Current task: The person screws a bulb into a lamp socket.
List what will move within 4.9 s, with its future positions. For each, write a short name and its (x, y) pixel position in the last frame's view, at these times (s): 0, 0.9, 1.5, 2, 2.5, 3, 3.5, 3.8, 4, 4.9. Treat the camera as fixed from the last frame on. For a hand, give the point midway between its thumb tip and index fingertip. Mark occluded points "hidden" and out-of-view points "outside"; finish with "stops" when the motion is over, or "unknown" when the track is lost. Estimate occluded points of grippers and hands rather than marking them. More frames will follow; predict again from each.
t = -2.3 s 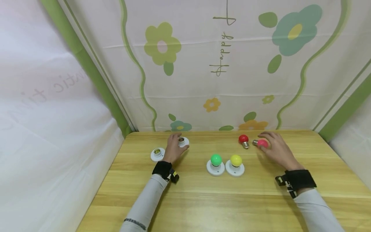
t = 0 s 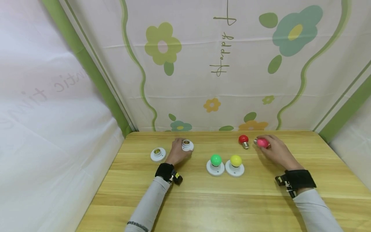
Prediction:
pink light bulb: (262, 143) (255, 139) (248, 139) (244, 139) (240, 140) (236, 140) (232, 140) (230, 140) (228, 140) (222, 144)
white lamp socket: (187, 146) (194, 145) (200, 145) (204, 146) (206, 147) (209, 147) (213, 149) (215, 151) (217, 152) (219, 154)
left hand: (189, 147) (197, 145) (202, 146) (206, 147) (209, 148) (212, 148) (217, 150) (219, 152) (221, 153) (225, 154)
right hand: (261, 143) (253, 140) (248, 139) (243, 142) (239, 141) (236, 141) (232, 142) (229, 142) (228, 142) (221, 146)

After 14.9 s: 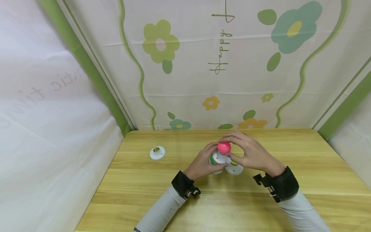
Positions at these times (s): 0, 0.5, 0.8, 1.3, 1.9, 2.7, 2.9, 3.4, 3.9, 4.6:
left hand: (227, 157) (228, 158) (227, 157) (227, 157) (227, 158) (228, 156) (227, 155) (226, 155) (225, 153) (221, 150)

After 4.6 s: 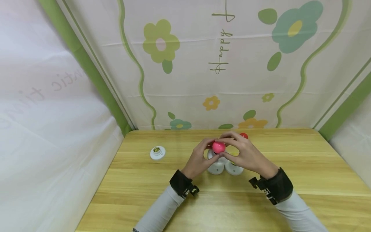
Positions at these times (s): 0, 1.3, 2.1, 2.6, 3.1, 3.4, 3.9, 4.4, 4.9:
pink light bulb: (219, 148) (203, 147) (194, 151) (194, 156) stops
white lamp socket: (215, 157) (205, 156) (196, 159) (196, 163) stops
left hand: (221, 150) (206, 150) (196, 153) (197, 158) (199, 160) (199, 160) (201, 157) (204, 154) (207, 152)
right hand: (220, 150) (228, 150) (228, 151) (228, 151) (228, 152) (228, 152) (230, 148) (238, 141) (244, 137)

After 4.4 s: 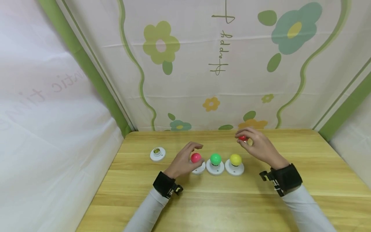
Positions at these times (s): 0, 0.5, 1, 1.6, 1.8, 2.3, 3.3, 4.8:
white lamp socket: (158, 154) (158, 154) (158, 154) (158, 154) (158, 154) (158, 154) (159, 153) (164, 150)
left hand: (204, 155) (207, 153) (208, 149) (196, 146) (189, 145) (175, 147) (159, 152) (166, 151)
right hand: (238, 142) (244, 138) (245, 139) (242, 138) (243, 139) (246, 140) stops

